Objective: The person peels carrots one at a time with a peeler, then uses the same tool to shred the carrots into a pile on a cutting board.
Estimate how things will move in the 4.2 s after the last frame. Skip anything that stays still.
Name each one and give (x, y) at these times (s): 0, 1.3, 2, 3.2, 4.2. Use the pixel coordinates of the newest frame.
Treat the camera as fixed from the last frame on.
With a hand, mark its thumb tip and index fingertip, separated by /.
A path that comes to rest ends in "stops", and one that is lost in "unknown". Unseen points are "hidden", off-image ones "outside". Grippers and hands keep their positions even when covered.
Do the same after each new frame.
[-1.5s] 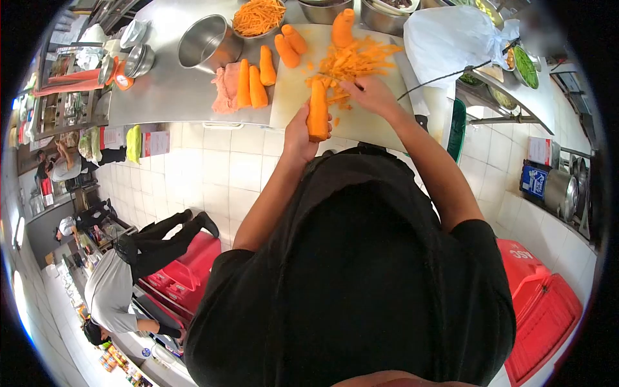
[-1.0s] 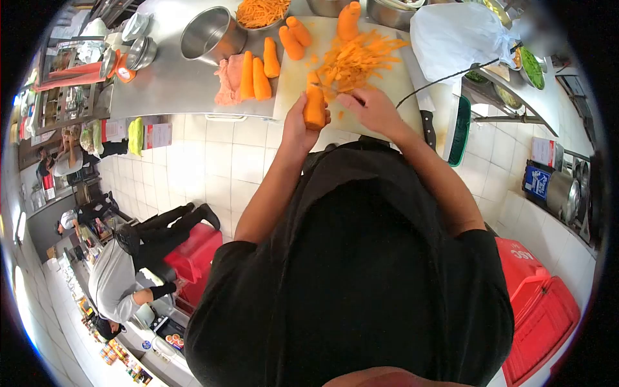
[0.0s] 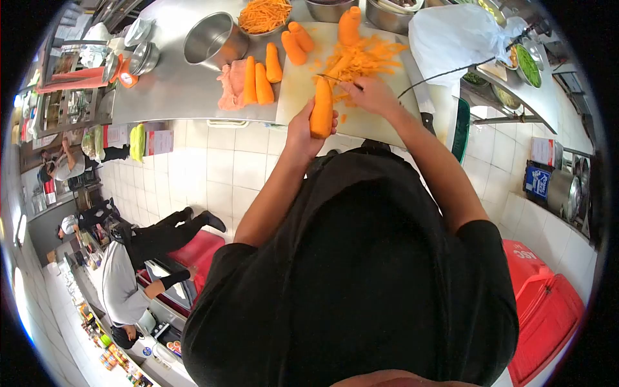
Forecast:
peeled carrot: (322, 107) (314, 98) (325, 117) (317, 96) (309, 103)
metal peeler with dark handle: (340, 81) (329, 115) (346, 84) (344, 90) (324, 114)
left hand: (309, 101)/(327, 102) (297, 94)/(313, 91) (312, 108)/(329, 104) (303, 87)/(321, 86) (294, 96)/(312, 94)
right hand: (342, 86)/(357, 93) (330, 122)/(347, 123) (344, 90)/(357, 98) (345, 99)/(356, 106) (326, 123)/(346, 124)

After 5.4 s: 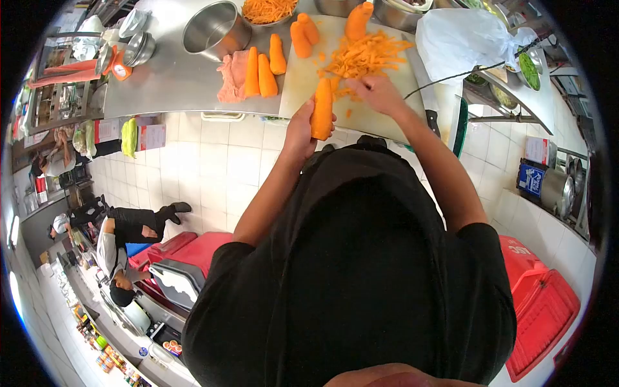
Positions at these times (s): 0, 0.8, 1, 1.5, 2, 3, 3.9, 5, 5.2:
peeled carrot: (322, 108) (310, 98) (308, 99) (305, 106) (303, 93) (311, 96) (237, 86) (238, 68) (238, 68)
metal peeler with dark handle: (346, 78) (317, 118) (330, 101) (326, 86) (315, 113) (320, 109) (361, 75) (362, 77) (363, 81)
left hand: (309, 101)/(326, 102) (293, 91)/(309, 90) (291, 91)/(310, 90) (289, 98)/(306, 97) (281, 86)/(300, 83) (293, 90)/(309, 87) (228, 83)/(226, 75) (300, 47)/(297, 37) (301, 54)/(300, 50)
right hand: (347, 85)/(362, 94) (317, 125)/(337, 127) (328, 109)/(347, 115) (321, 90)/(334, 98) (314, 123)/(333, 126) (319, 116)/(337, 121) (361, 81)/(369, 98) (363, 82)/(367, 98) (368, 88)/(362, 89)

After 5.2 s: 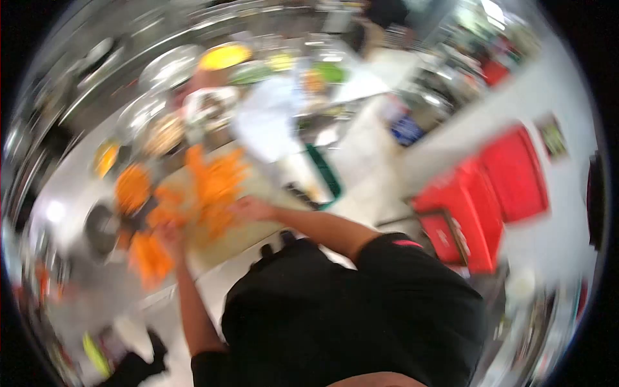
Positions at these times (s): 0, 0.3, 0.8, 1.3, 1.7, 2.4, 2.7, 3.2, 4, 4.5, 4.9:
tapered orange carrot: (166, 218) (208, 220) (209, 222) (204, 219) (200, 227) (206, 229) (210, 227) (209, 233) (210, 239) (213, 237) (223, 249)
metal peeler with dark handle: (227, 209) (234, 213) (236, 214) (234, 206) (235, 210) (225, 214) (227, 227) (222, 232) (230, 239) (228, 238) (220, 221)
left hand: (176, 220)/(173, 218) (201, 230)/(193, 220) (212, 234)/(199, 225) (214, 233)/(199, 229) (203, 233)/(199, 226) (195, 234)/(205, 222) (198, 233)/(207, 223) (198, 240)/(204, 230) (200, 244)/(207, 233) (202, 243)/(211, 234) (211, 251)/(215, 240)
right hand: (234, 211)/(232, 213) (229, 208)/(240, 213) (230, 205)/(240, 215) (232, 210)/(240, 213) (235, 214)/(244, 217) (232, 219)/(241, 215) (233, 230)/(244, 221) (228, 234)/(239, 227) (236, 244)/(248, 233) (234, 241)/(247, 234) (222, 221)/(238, 220)

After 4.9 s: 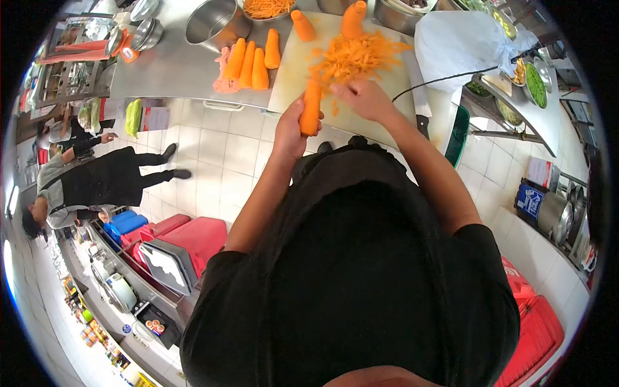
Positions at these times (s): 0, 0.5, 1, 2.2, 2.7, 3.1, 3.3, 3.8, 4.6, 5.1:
tapered orange carrot: (310, 107) (303, 98) (307, 87) (304, 88) (312, 88) (306, 95) (302, 93) (308, 93) (297, 94) (304, 87)
metal peeler with dark handle: (334, 83) (332, 92) (322, 107) (319, 109) (326, 95) (335, 77) (324, 103) (328, 99) (314, 111) (334, 98)
left hand: (298, 100)/(313, 94) (289, 93)/(305, 94) (291, 85)/(308, 81) (288, 86)/(303, 82) (296, 84)/(309, 78) (293, 89)/(308, 87) (286, 87)/(302, 86) (292, 89)/(306, 85) (279, 89)/(297, 86) (286, 85)/(303, 83)
right hand: (335, 85)/(351, 98) (333, 98)/(347, 108) (321, 116)/(343, 118) (316, 118)/(338, 119) (326, 104)/(342, 107) (336, 84)/(351, 96) (323, 111)/(343, 117) (328, 105)/(343, 112) (313, 120)/(330, 122) (332, 108)/(347, 115)

